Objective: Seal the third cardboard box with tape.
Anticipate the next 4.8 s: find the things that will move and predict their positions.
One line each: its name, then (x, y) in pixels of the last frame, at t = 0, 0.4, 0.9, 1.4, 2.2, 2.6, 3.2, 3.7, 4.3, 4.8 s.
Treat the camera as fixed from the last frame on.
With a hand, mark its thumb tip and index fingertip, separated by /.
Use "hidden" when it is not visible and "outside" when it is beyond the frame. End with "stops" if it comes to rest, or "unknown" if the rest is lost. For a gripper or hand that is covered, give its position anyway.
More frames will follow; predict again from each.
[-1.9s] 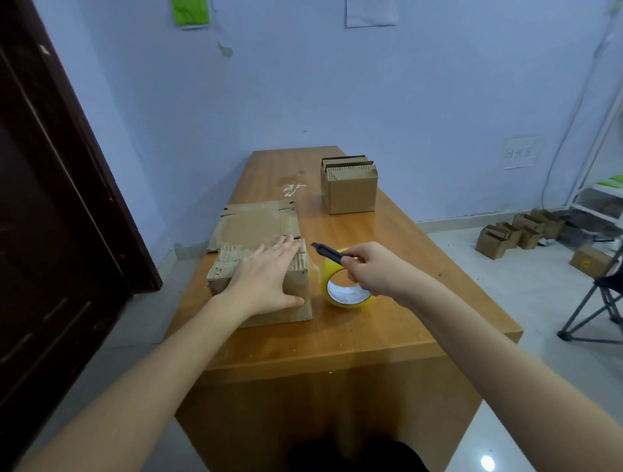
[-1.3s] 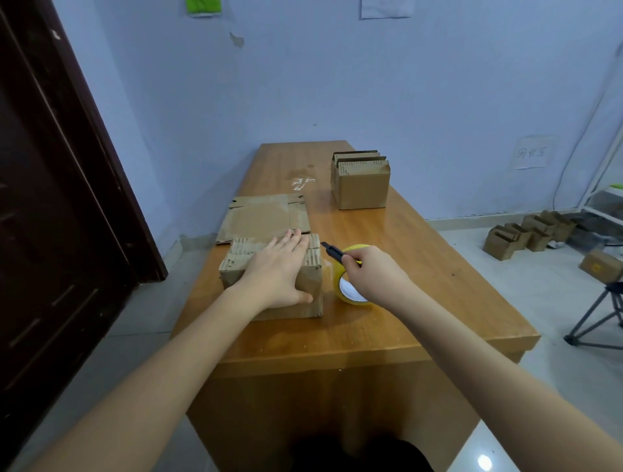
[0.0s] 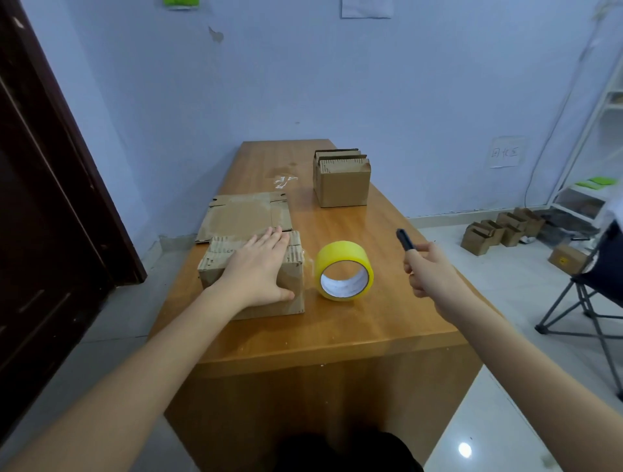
yellow tape roll: (344, 271) (344, 271) (344, 271) (345, 273) (356, 278) (360, 278) (395, 279) (393, 281) (403, 291) (396, 291)
black utility knife: (412, 252) (427, 273) (425, 282) (426, 285) stops
left hand: (300, 289)/(290, 221) (302, 287)/(292, 221) (302, 287)/(292, 220) (302, 287)/(291, 220) (300, 287)/(291, 221) (302, 292)/(313, 227) (299, 293)/(314, 243) (300, 289)/(307, 227) (301, 291)/(315, 222) (283, 268)/(266, 231)
right hand: (409, 254)/(406, 249) (420, 271)/(425, 273) (422, 279)/(429, 281) (311, 247)/(316, 243) (322, 251)/(327, 253) (325, 250)/(331, 249) (357, 264)/(356, 257) (367, 252)/(358, 260) (367, 273)/(368, 248) (298, 248)/(305, 223)

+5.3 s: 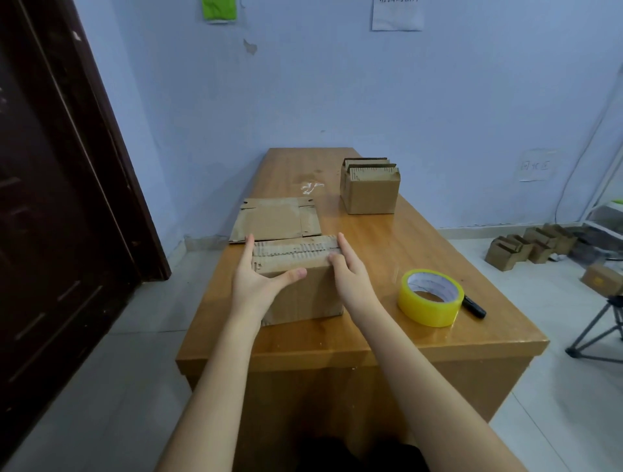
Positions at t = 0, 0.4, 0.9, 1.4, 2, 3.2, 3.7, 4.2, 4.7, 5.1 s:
small closed cardboard box: (298, 279) (304, 279) (316, 280) (335, 273) (342, 272) stops
yellow tape roll: (430, 298) (430, 298) (430, 298) (430, 298) (436, 300) (408, 298) (417, 273) (409, 262) (421, 266) (434, 291)
left hand: (306, 270)/(252, 230) (288, 275)/(248, 250) (288, 261)/(290, 253) (330, 281)/(312, 252) (392, 289)/(402, 262) (350, 253)/(351, 259) (344, 239)/(334, 256) (340, 225)/(324, 240) (350, 228)/(338, 251) (369, 259)/(347, 268)
right hand: (332, 251)/(338, 232) (339, 240)/(351, 226) (343, 258)/(335, 257) (393, 266)/(403, 235) (423, 322)/(433, 264) (404, 311)/(428, 313) (412, 256)/(429, 273) (405, 231)/(429, 257) (413, 242)/(441, 272) (432, 263)/(462, 296)

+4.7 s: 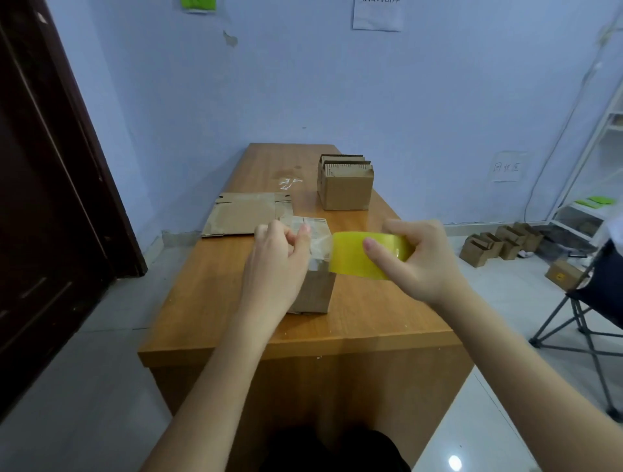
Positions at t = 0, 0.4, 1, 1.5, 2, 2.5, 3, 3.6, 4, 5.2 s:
yellow tape roll: (370, 255) (382, 278) (386, 275) (382, 265) (388, 268) (390, 266) (378, 268) (375, 274) (373, 274) (368, 283)
left hand: (310, 220)/(299, 243) (327, 250)/(307, 259) (290, 201)/(275, 214) (270, 217)/(257, 230) (271, 223)/(261, 237) (271, 227)/(263, 237) (266, 251)/(262, 263) (273, 256)/(278, 271) (283, 250)/(266, 231) (305, 264)/(315, 226)
right hand: (365, 233)/(392, 262) (382, 253)/(409, 284) (371, 249)/(401, 268) (360, 235)/(398, 253) (346, 248)/(388, 245) (344, 249)/(382, 245) (330, 253)/(364, 251) (319, 248)/(355, 267) (318, 249)/(356, 268) (324, 252)/(357, 277)

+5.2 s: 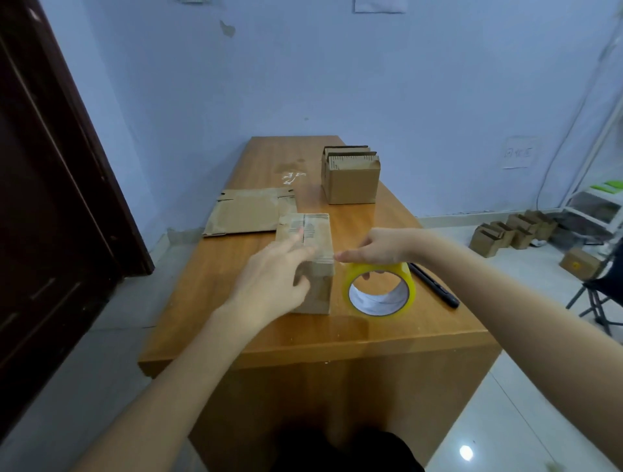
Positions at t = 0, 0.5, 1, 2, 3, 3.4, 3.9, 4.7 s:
small closed cardboard box: (303, 263) (300, 263) (299, 261) (304, 264) (291, 259) (292, 261) (290, 262) (285, 260)
yellow tape roll: (378, 286) (376, 285) (362, 280) (387, 284) (370, 278) (363, 279) (362, 284) (358, 283)
left hand: (310, 266)/(319, 225) (353, 298)/(340, 227) (317, 268)/(335, 224) (308, 276)/(329, 241) (297, 254)/(318, 221) (298, 254)/(317, 224) (313, 267)/(316, 230) (315, 257)/(315, 231)
right hand: (329, 252)/(366, 278) (328, 251)/(356, 277) (364, 285)/(355, 251) (415, 285)/(389, 256) (334, 288)/(329, 245) (327, 292)/(319, 255) (321, 295)/(322, 261) (309, 281)/(321, 233)

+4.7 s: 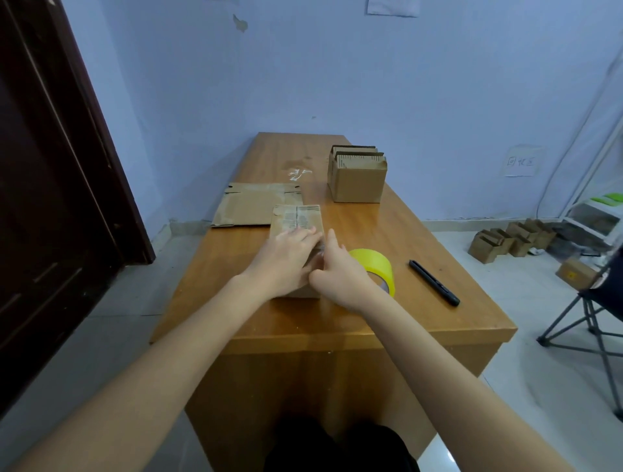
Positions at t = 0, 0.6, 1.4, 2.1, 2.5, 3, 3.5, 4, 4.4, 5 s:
black utility knife: (434, 283) (434, 283) (434, 283) (434, 283) (434, 283) (432, 282) (404, 248) (366, 256) (356, 259) (351, 291)
left hand: (323, 251)/(324, 226) (321, 252)/(325, 223) (320, 251)/(322, 224) (322, 249)/(321, 224) (318, 254)/(321, 225) (334, 249)/(318, 231) (324, 248)/(316, 234) (311, 256)/(322, 226) (303, 252)/(324, 227) (301, 250)/(322, 228)
right hand: (317, 274)/(330, 228) (318, 292)/(325, 241) (313, 283)/(318, 241) (310, 286)/(318, 239) (341, 249)/(348, 214) (434, 278)/(437, 280) (402, 248)/(396, 258) (363, 252)/(356, 262) (353, 252)/(352, 269) (351, 286)/(363, 313)

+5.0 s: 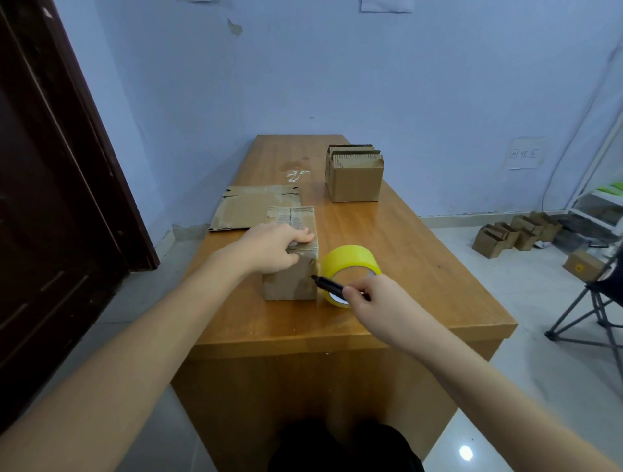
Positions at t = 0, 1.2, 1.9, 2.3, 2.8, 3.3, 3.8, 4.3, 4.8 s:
yellow tape roll: (350, 276) (350, 276) (346, 277) (360, 280) (396, 285) (407, 293) (398, 298) stops
black utility knife: (342, 291) (438, 283) (434, 284) stops
left hand: (296, 251)/(317, 229) (296, 253)/(319, 229) (296, 253)/(315, 228) (295, 253)/(315, 229) (300, 252)/(317, 229) (319, 260)/(326, 233) (324, 263)/(323, 231) (269, 279)/(290, 249) (280, 268)/(284, 250)
right hand: (345, 286)/(357, 313) (431, 280)/(444, 280) (320, 261)/(318, 261) (326, 255)/(330, 260) (361, 258)/(367, 259) (390, 317)/(381, 297) (320, 281)/(313, 249) (329, 266)/(317, 255) (319, 265)/(319, 257)

